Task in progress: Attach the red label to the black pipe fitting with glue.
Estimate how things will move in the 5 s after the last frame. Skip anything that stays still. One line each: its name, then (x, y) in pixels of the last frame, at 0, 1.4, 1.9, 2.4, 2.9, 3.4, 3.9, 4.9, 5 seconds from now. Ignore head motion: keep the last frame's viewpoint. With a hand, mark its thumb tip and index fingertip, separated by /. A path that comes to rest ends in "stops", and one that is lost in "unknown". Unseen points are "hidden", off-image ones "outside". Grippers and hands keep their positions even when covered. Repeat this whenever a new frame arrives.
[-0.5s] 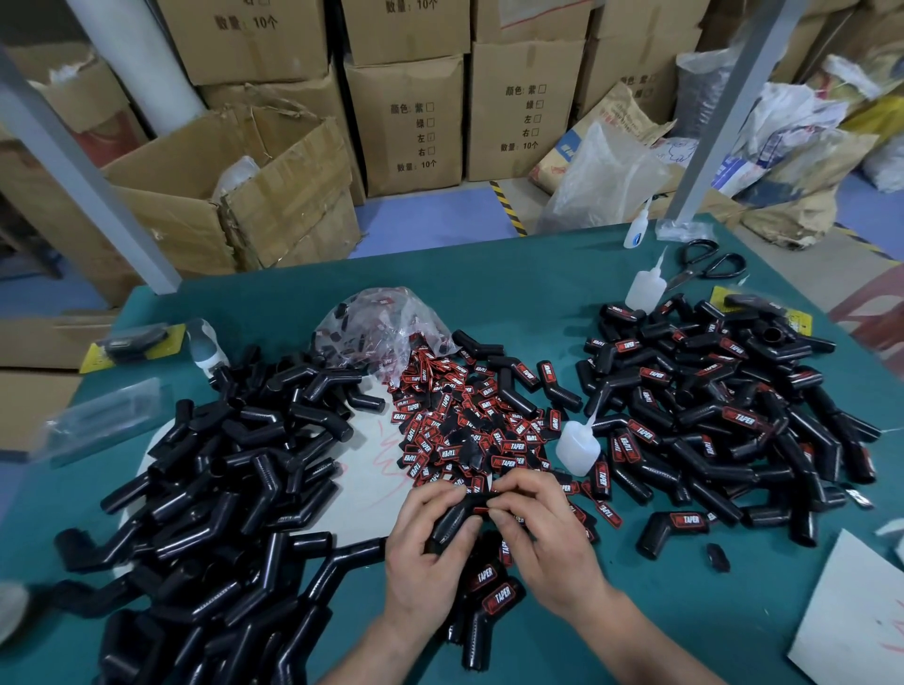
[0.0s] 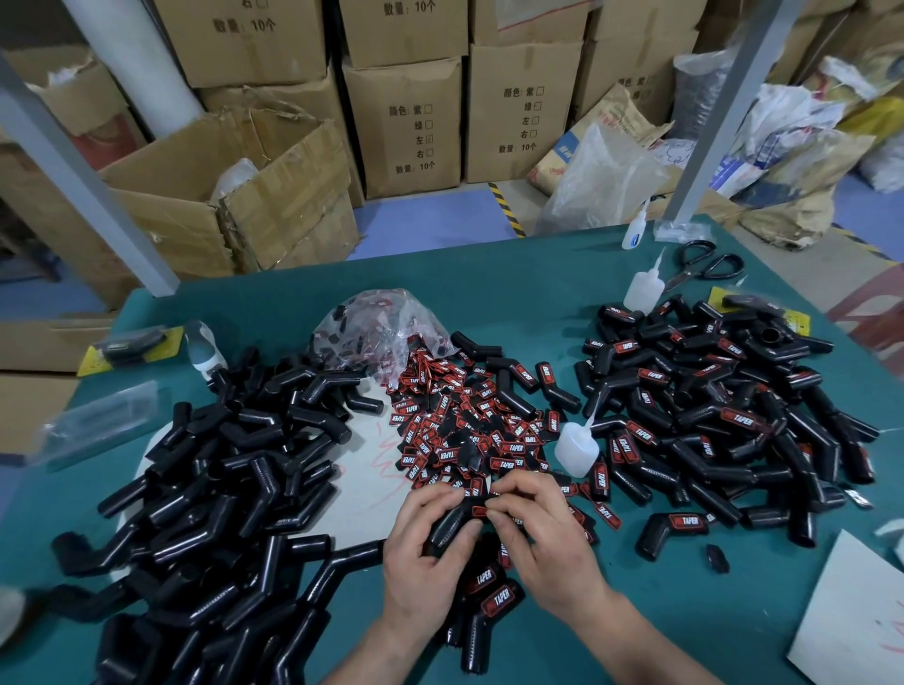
left hand: (471, 519)/(462, 489) (463, 512)/(457, 488) (467, 516)/(455, 494) (464, 516)/(454, 496) (468, 516)/(454, 496) (471, 525)/(464, 491) (468, 530)/(463, 504) stops

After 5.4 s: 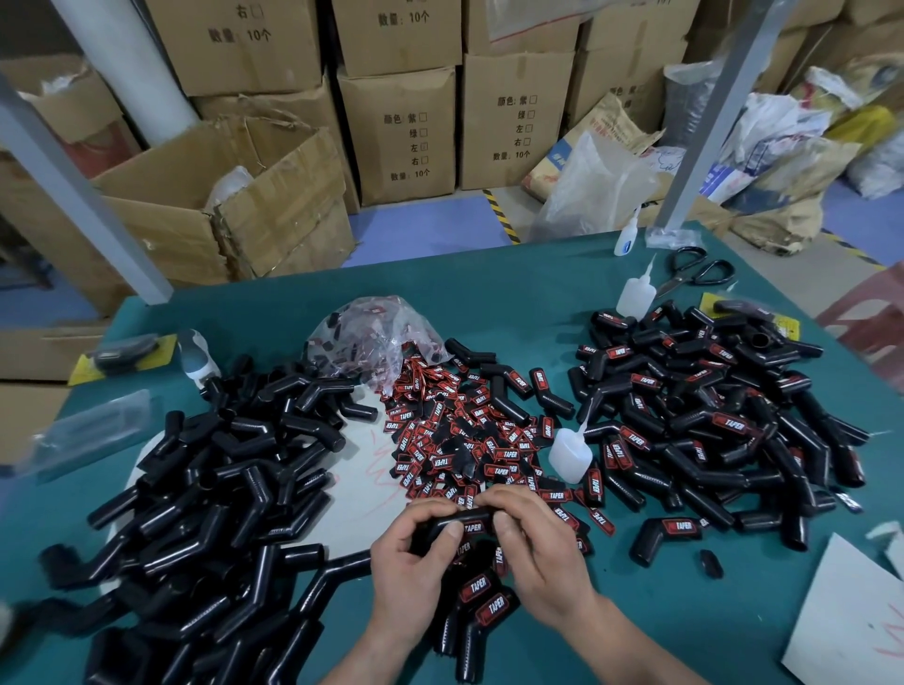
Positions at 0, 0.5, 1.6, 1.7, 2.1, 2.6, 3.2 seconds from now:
left hand: (455, 529)/(452, 515) (459, 523)/(457, 506) (464, 531)/(461, 496) (462, 530)/(457, 495) (462, 529)/(456, 494) (446, 520)/(451, 498) (445, 516)/(449, 502)
right hand: (497, 510)/(483, 492) (481, 519)/(479, 498) (471, 527)/(463, 511) (470, 523)/(461, 508) (468, 527)/(460, 507) (482, 516)/(474, 483) (480, 514)/(471, 491)

